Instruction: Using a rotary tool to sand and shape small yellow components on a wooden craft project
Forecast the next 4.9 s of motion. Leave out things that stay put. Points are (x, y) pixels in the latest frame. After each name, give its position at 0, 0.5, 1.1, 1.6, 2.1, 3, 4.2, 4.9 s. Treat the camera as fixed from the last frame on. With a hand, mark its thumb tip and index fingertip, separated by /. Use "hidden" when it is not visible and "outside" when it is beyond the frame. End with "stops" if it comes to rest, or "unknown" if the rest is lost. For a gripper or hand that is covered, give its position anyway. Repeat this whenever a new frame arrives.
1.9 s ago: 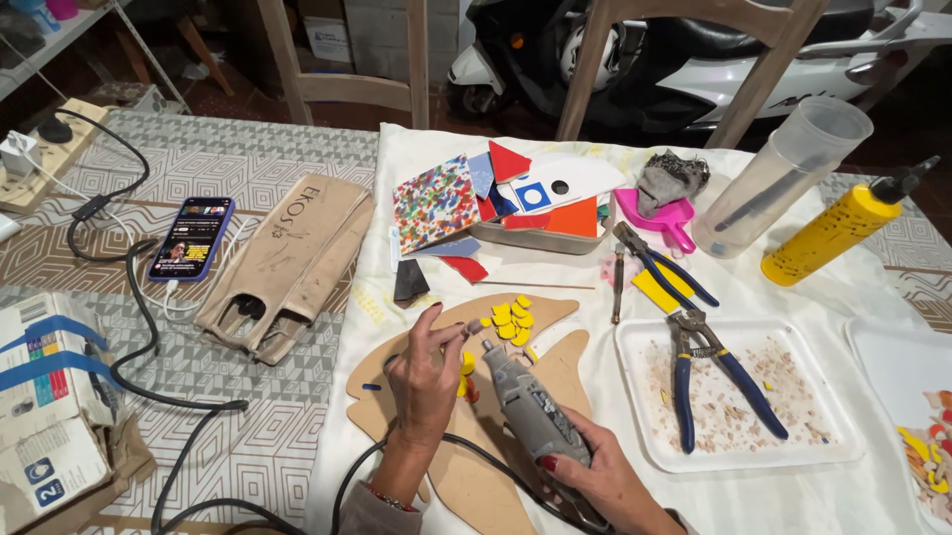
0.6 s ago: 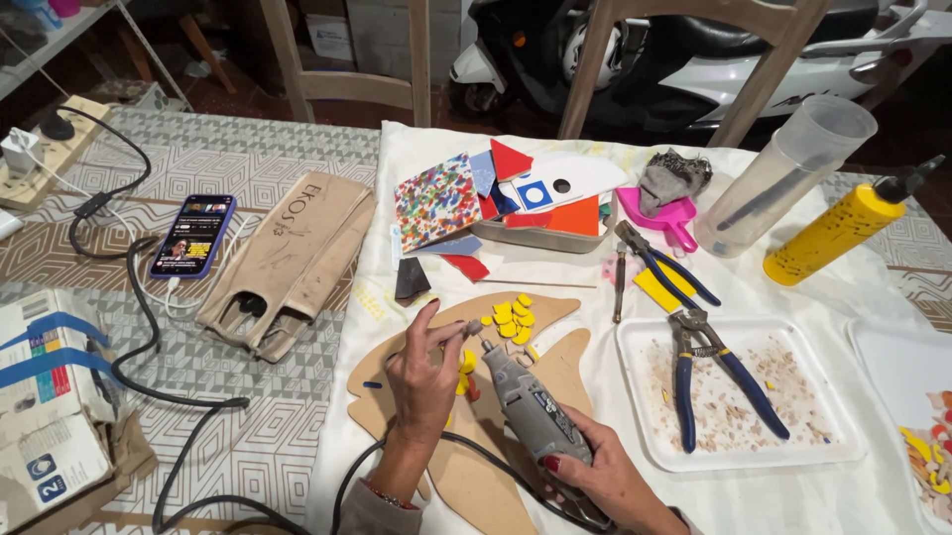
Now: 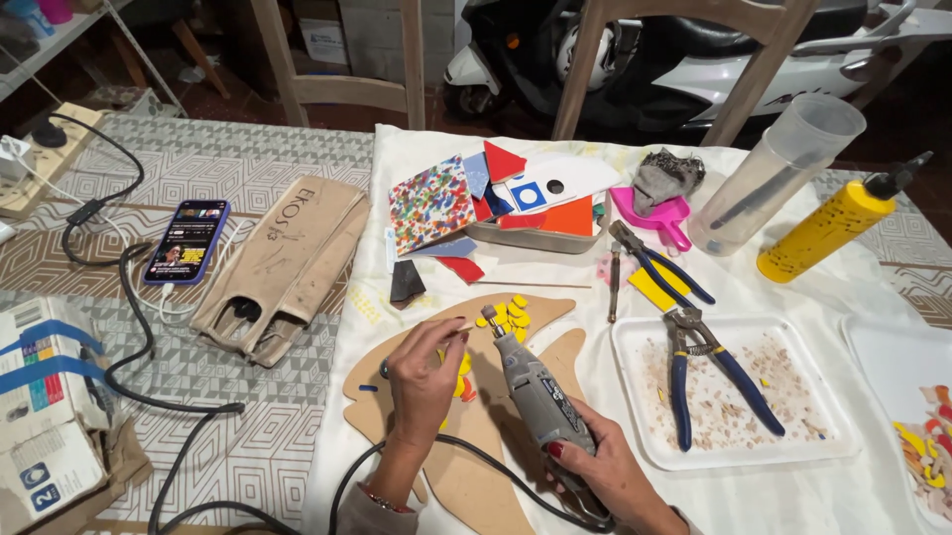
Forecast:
left hand: (462, 334)/(465, 321) (464, 330)/(463, 325) (467, 331)/(466, 328) (462, 330)/(463, 329) (462, 334)/(462, 332) (459, 333)/(465, 324) (456, 332)/(433, 309) (455, 331)/(430, 309)
right hand: (549, 442)/(539, 403) (548, 452)/(532, 404) (543, 458)/(527, 406) (546, 450)/(535, 402) (545, 449)/(531, 406) (546, 453)/(535, 402) (543, 470)/(534, 407) (548, 464)/(537, 401)

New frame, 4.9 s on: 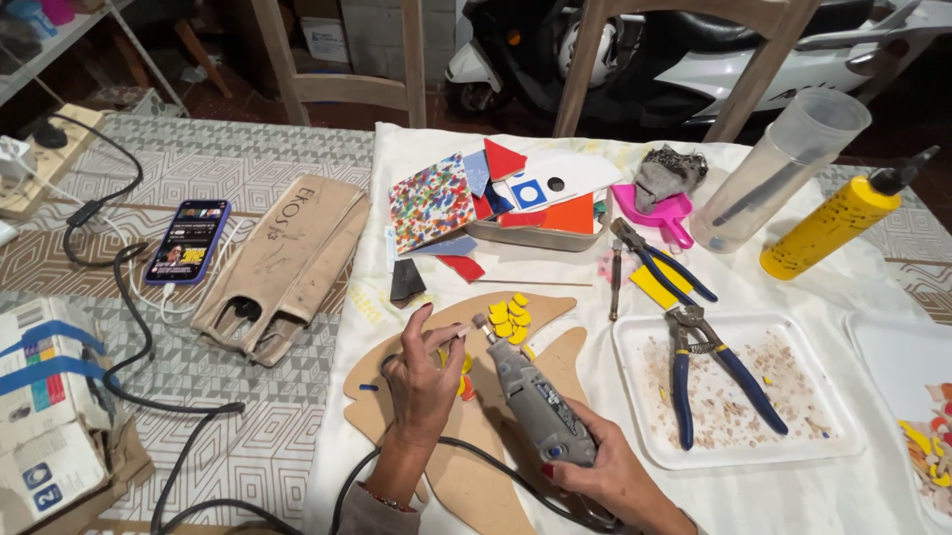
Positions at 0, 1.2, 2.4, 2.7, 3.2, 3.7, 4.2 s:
left hand: (454, 332)/(429, 310) (456, 334)/(431, 311) (465, 333)/(463, 330) (467, 338)/(426, 312) stops

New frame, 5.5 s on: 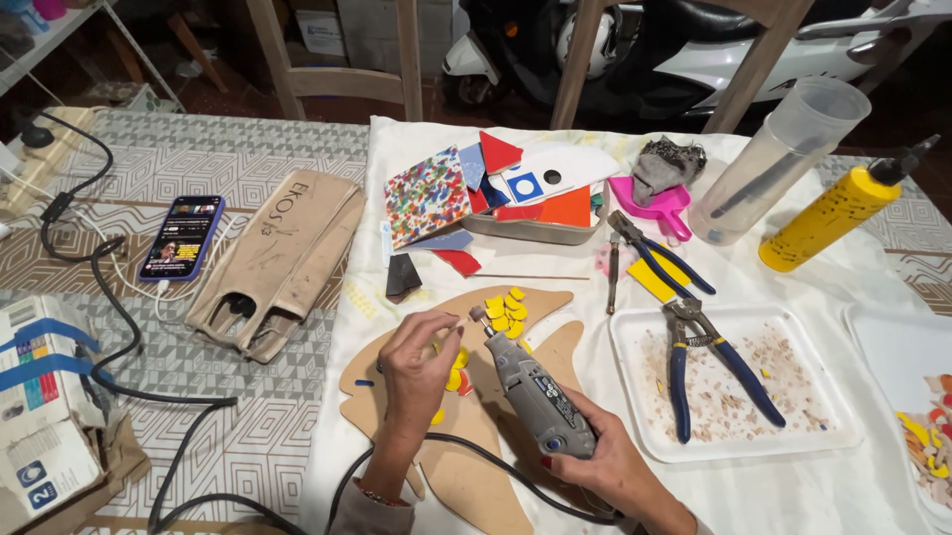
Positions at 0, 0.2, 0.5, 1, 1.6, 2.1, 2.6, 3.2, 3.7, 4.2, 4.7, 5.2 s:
gray corded rotary tool: (537, 398) (538, 399) (541, 395) (536, 399) (540, 394) (540, 395) (540, 396) (529, 403) (535, 398) (543, 360) (539, 373) (602, 337)
small yellow tile piece: (457, 325) (463, 329) (460, 327) (460, 328) (454, 323) (454, 327) (455, 328) (457, 327) (460, 326) (498, 339) (524, 326) (492, 306)
left hand: (459, 329)/(457, 319) (465, 332)/(433, 308) (461, 329)/(420, 304) (460, 329)/(428, 299) (457, 330)/(457, 323) (460, 328)/(456, 322) (454, 328)/(456, 323) (456, 329)/(422, 310) (460, 329)/(426, 309) (507, 348)/(501, 349) (525, 336)/(513, 324) (468, 306)/(445, 288)
right hand: (544, 458)/(540, 386) (546, 459)/(538, 390) (547, 453)/(541, 382) (544, 458)/(538, 388) (549, 451)/(545, 381) (549, 453)/(542, 382) (548, 454)/(543, 383) (541, 464)/(533, 395) (542, 460)/(536, 394) (560, 381)/(563, 341) (540, 386)/(547, 351) (556, 338)/(621, 298)

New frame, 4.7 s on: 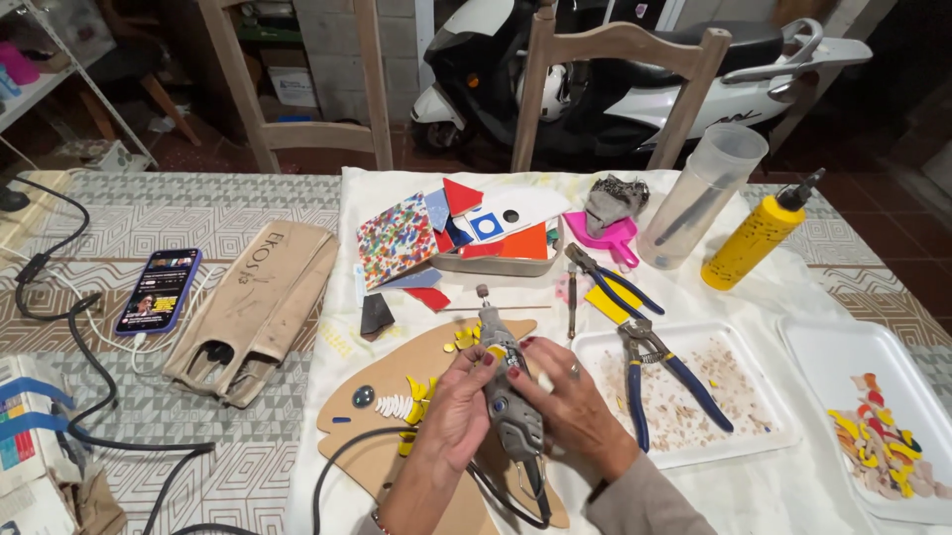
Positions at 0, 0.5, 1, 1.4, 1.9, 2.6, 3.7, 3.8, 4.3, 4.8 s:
gray corded rotary tool: (509, 394) (560, 355) (566, 325) (553, 346) (542, 368) (526, 383) (528, 381) (525, 384) (532, 381) (522, 387)
small yellow tile piece: (494, 352) (463, 336) (429, 318) (431, 325) stops
left hand: (495, 361)/(484, 351) (439, 336)/(418, 321) (424, 324)/(416, 321) (433, 334)/(396, 324) (434, 334)/(405, 336) (432, 333)/(401, 337) (431, 336)/(403, 336) (432, 335)/(403, 336) (433, 335)/(404, 332) (435, 332)/(401, 326)
right hand: (510, 406)/(512, 372) (520, 360)/(574, 319) (568, 330)/(582, 309) (543, 373)/(575, 328) (517, 389)/(560, 351) (498, 406)/(541, 367) (499, 402)/(542, 361) (495, 405)/(537, 364) (502, 404)/(543, 360) (496, 414)/(532, 368)

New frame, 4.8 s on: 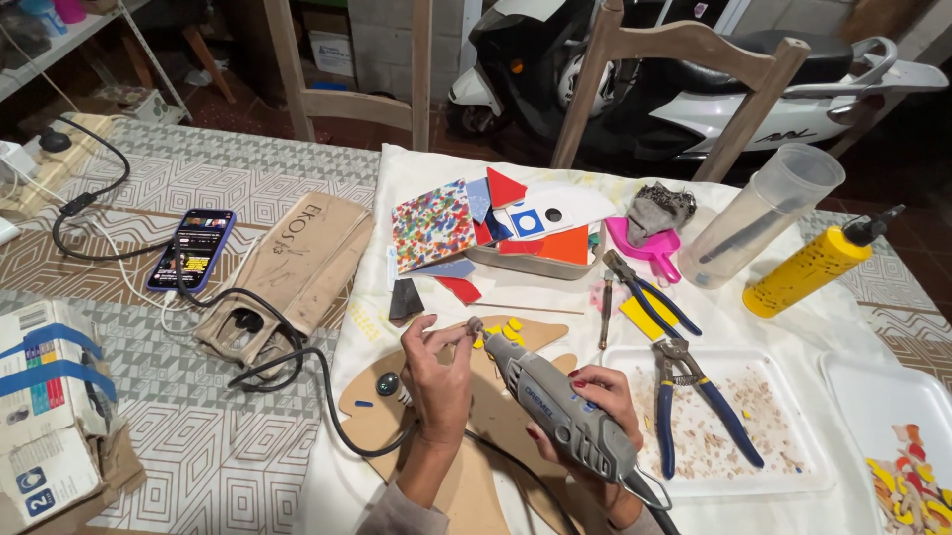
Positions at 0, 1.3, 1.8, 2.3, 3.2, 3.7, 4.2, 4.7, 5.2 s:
gray corded rotary tool: (561, 406) (565, 408) (564, 407) (577, 394) (575, 395) (590, 390) (595, 389) (592, 393) (581, 413)
small yellow tile piece: (467, 330) (469, 329) (472, 331) (475, 328) (468, 326) (465, 356) hidden hidden hidden
left hand: (469, 333)/(436, 322) (471, 334)/(469, 329) (471, 335)/(472, 329) (474, 332)/(472, 327) (480, 340)/(467, 318) (455, 348)/(463, 349) (468, 349)/(476, 331) (485, 339)/(489, 334) (476, 337)/(484, 315)
right hand: (530, 431)/(574, 388) (535, 428)/(582, 387) (533, 425)/(580, 386) (549, 413)/(595, 379) (544, 411)/(590, 377) (560, 403)/(612, 377) (565, 404)/(619, 376) (562, 408)/(614, 379) (550, 430)/(598, 402)

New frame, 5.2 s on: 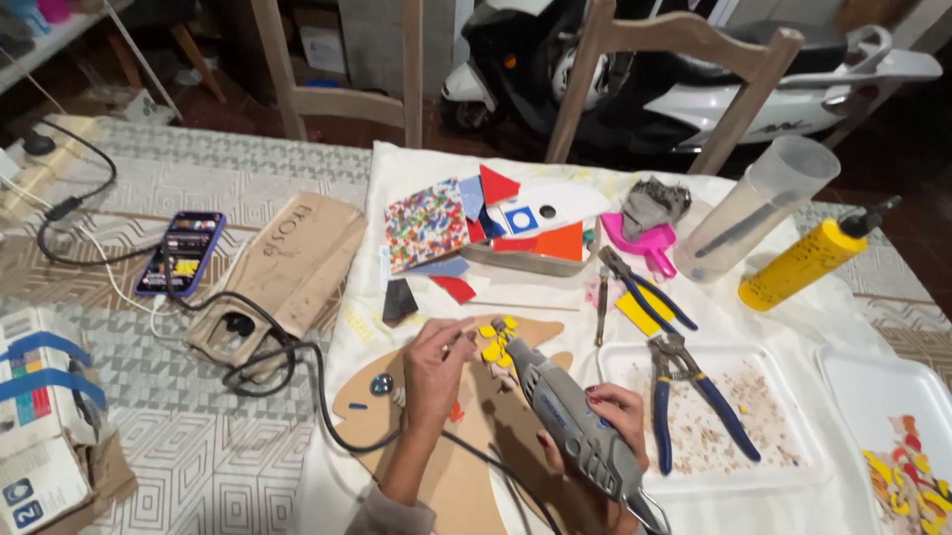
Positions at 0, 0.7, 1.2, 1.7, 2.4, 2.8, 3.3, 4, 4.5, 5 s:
small yellow tile piece: (470, 327) (487, 338) stops
left hand: (468, 340)/(476, 317) (481, 344)/(484, 338) stops

